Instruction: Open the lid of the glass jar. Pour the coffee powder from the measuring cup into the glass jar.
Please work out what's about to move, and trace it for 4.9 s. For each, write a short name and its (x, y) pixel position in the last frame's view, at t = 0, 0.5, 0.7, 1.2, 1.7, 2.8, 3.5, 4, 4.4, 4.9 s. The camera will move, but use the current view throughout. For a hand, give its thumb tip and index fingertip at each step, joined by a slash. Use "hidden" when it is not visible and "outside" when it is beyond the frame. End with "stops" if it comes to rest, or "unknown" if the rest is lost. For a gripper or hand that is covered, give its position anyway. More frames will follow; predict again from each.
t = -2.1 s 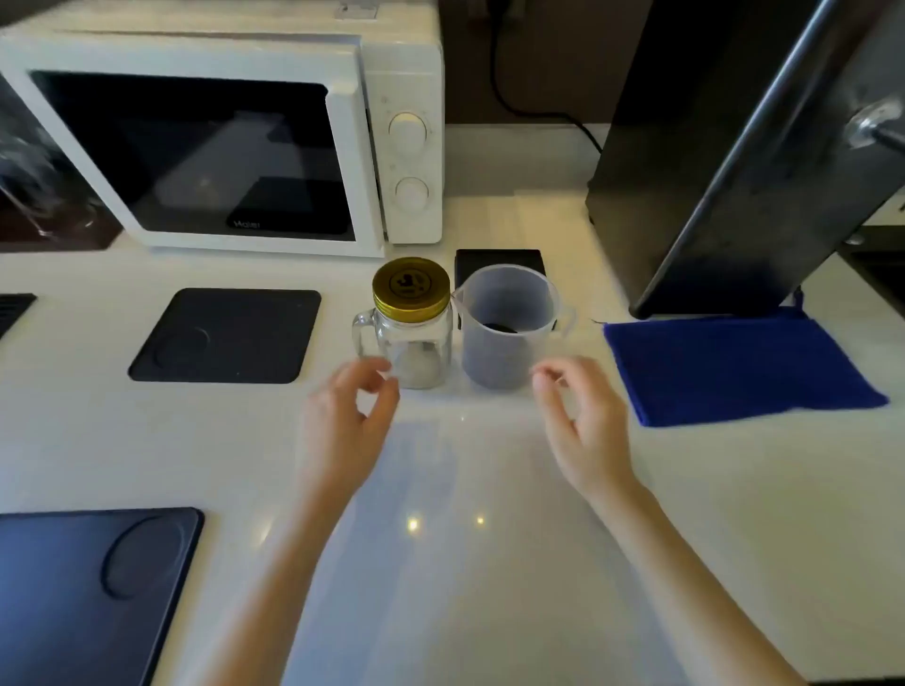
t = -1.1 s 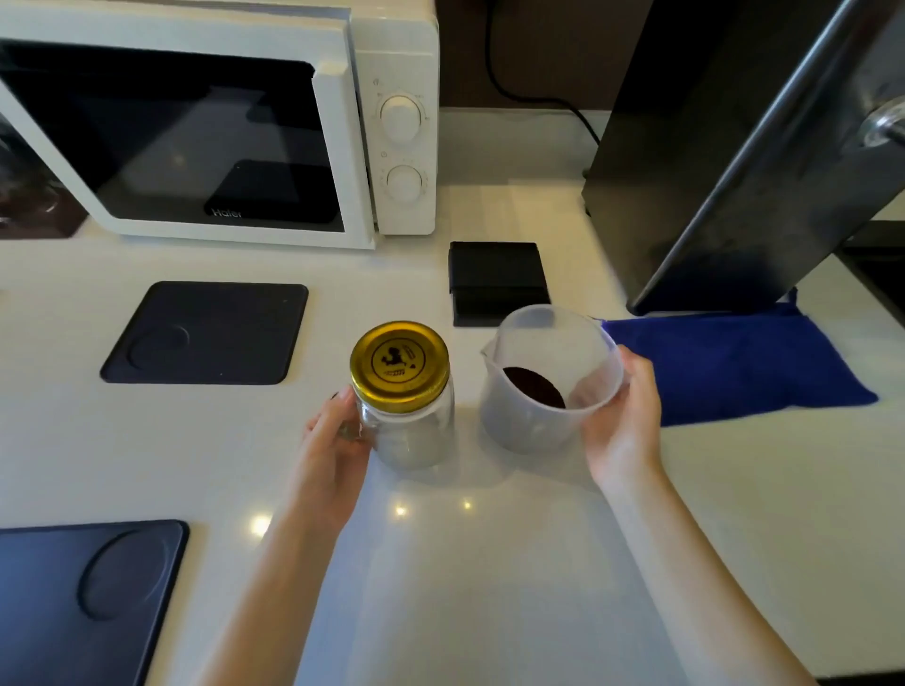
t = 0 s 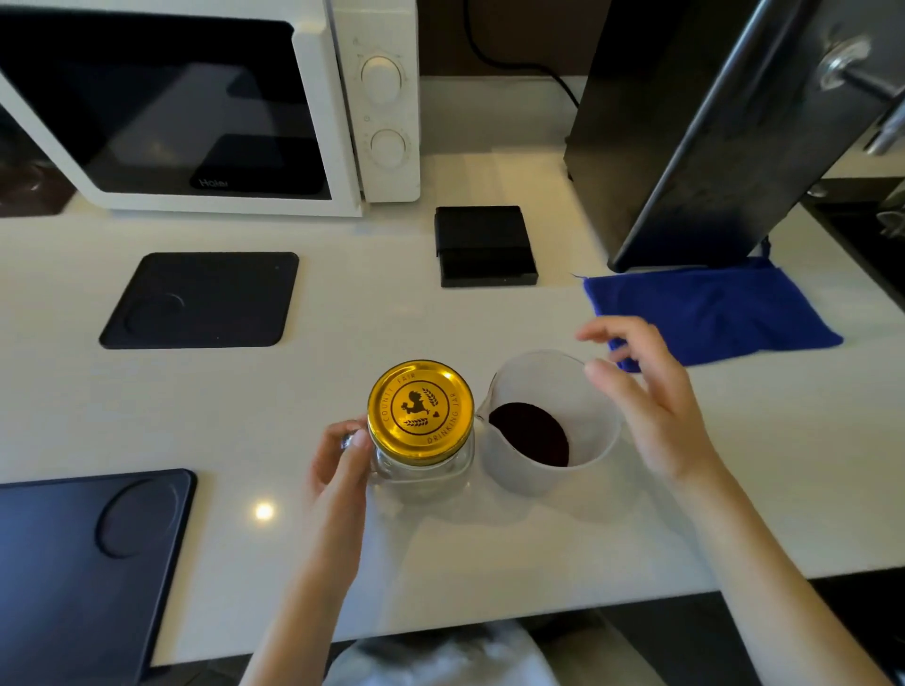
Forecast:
glass jar with handle: (423, 447) (419, 450) (422, 430) (423, 429) (422, 430) (422, 433) (424, 432) (444, 418) (456, 419) (468, 394)
gold metal jar lid: (420, 410) (417, 409) (454, 321) (480, 358) (481, 361) (481, 361) (481, 361) (481, 361) hidden hidden
translucent plastic measuring cup: (549, 421) (549, 421) (549, 421) (549, 421) (549, 421) (557, 419) (568, 406) (601, 335) (551, 322) (541, 285)
left hand: (374, 438)/(385, 428) (436, 494)/(367, 400) (437, 492)/(371, 406) (439, 485)/(378, 408) (434, 484)/(376, 414) (437, 497)/(380, 418) (363, 416)/(369, 454) (414, 369)/(384, 430) (427, 367)/(392, 424) (435, 345)/(397, 403)
right hand: (592, 360)/(576, 336) (401, 473)/(383, 356) (444, 371)/(418, 277) (483, 383)/(466, 318) (558, 314)/(540, 328) (597, 360)/(627, 385) (604, 342)/(625, 374) (658, 265)/(662, 276) (553, 233)/(567, 234) (513, 215)/(526, 213)

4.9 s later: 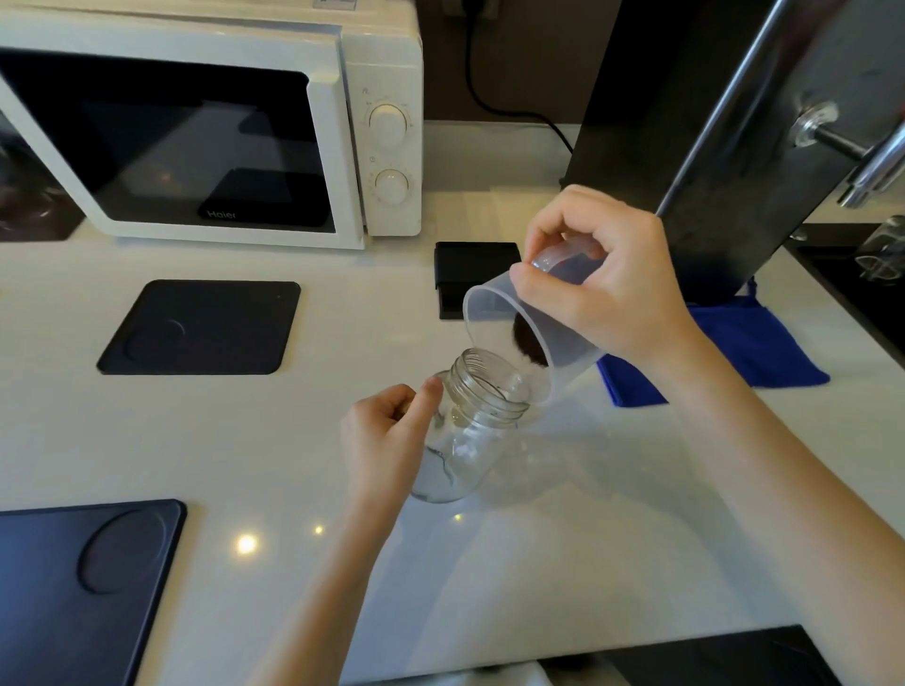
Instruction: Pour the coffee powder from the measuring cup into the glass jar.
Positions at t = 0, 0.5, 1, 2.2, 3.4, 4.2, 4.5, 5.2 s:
translucent plastic measuring cup: (539, 322) (528, 313) (526, 313) (526, 309) (524, 313) (523, 313) (524, 310) (517, 314)
left hand: (434, 378)/(395, 435) (435, 374)/(402, 430) (436, 376)/(401, 435) (438, 374)/(405, 431) (441, 374)/(415, 436) stops
right hand: (512, 257)/(524, 255) (490, 258)/(503, 253) (489, 262)/(503, 257) (487, 266)/(503, 261) (487, 270)/(503, 265) (483, 272)/(500, 267) (485, 269)/(504, 267) (475, 280)/(494, 275)

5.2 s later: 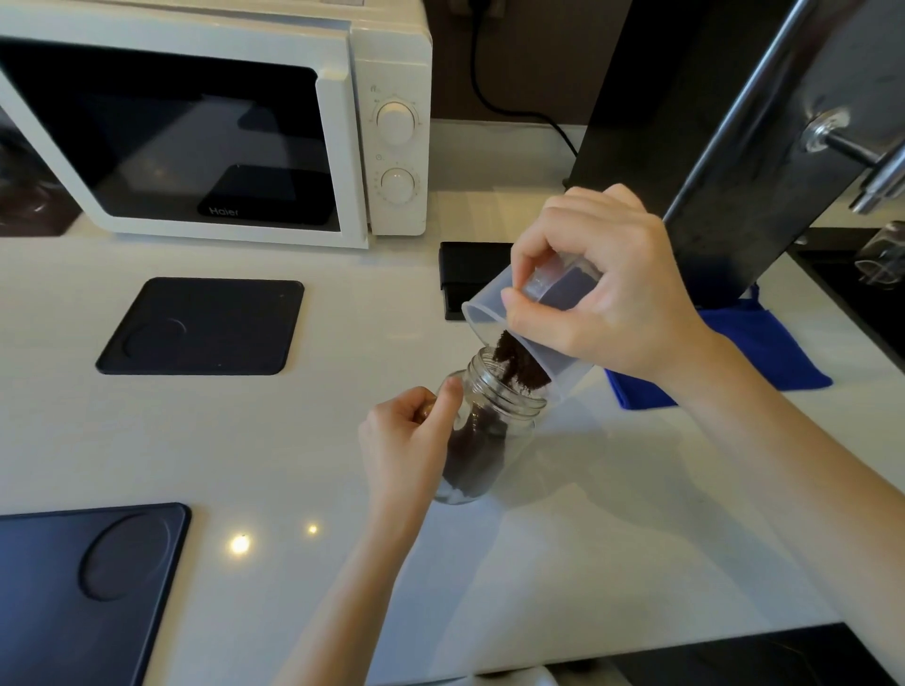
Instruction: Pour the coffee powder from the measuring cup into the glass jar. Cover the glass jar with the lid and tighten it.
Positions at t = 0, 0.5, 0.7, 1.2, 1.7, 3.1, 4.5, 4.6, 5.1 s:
glass jar with handle: (482, 426) (481, 426) (483, 425) (489, 426) (490, 425) (439, 440) stops
gold metal jar lid: hidden hidden hidden hidden hidden hidden (489, 310) (491, 329) (434, 402)
translucent plastic measuring cup: (540, 318) (532, 321) (534, 322) (537, 326) (534, 326) (564, 424) (565, 432) stops
left hand: (454, 379)/(425, 444) (454, 377)/(432, 438) (455, 377)/(432, 436) (463, 378)/(432, 441) (466, 379)/(434, 440) (384, 413)/(366, 444) (398, 499)/(370, 417) (433, 502)/(374, 406) (450, 484)/(409, 388)
right hand: (496, 283)/(515, 277) (489, 283)/(506, 282) (489, 287)/(507, 284) (491, 292)/(511, 291) (493, 296)/(512, 298) (612, 402)/(619, 413) (501, 365)/(466, 272) (514, 383)/(459, 291) (455, 454)/(387, 368)

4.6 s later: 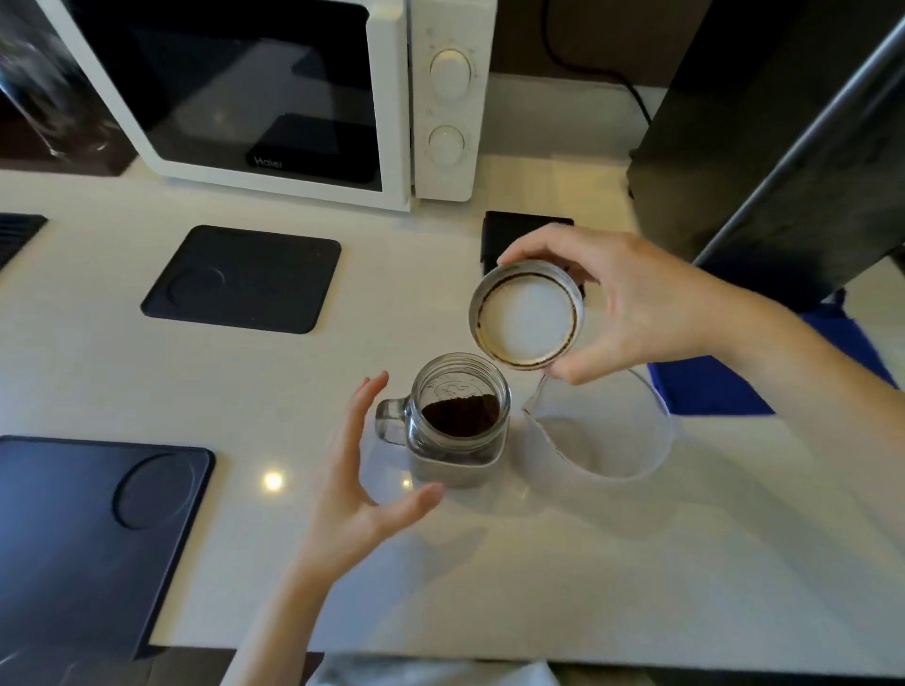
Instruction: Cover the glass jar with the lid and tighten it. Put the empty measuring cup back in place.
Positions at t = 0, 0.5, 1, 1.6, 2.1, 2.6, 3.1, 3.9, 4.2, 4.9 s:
glass jar with handle: (458, 423) (452, 421) (451, 426) (453, 425) (453, 423) (455, 428) (454, 427) (455, 344) (459, 295) (460, 284)
gold metal jar lid: (526, 314) (450, 388) (445, 395) (449, 396) (449, 394) (452, 403) (452, 403) (460, 301) (464, 243) (468, 231)
left hand: (444, 486)/(396, 380) (463, 472)/(432, 367) (467, 469)/(430, 379) (468, 470)/(428, 375) (467, 469)/(430, 377) (469, 474)/(431, 376) (468, 473)/(429, 375) (468, 368)/(435, 295) (469, 313)/(437, 252) (454, 390)/(435, 356)
right hand: (544, 376)/(496, 269) (472, 443)/(410, 345) (451, 445)/(397, 341) (430, 451)/(427, 351) (420, 446)/(435, 353) (458, 459)/(423, 321) (442, 446)/(432, 307) (436, 342)/(450, 270) (440, 284)/(456, 217) (621, 301)/(609, 305)

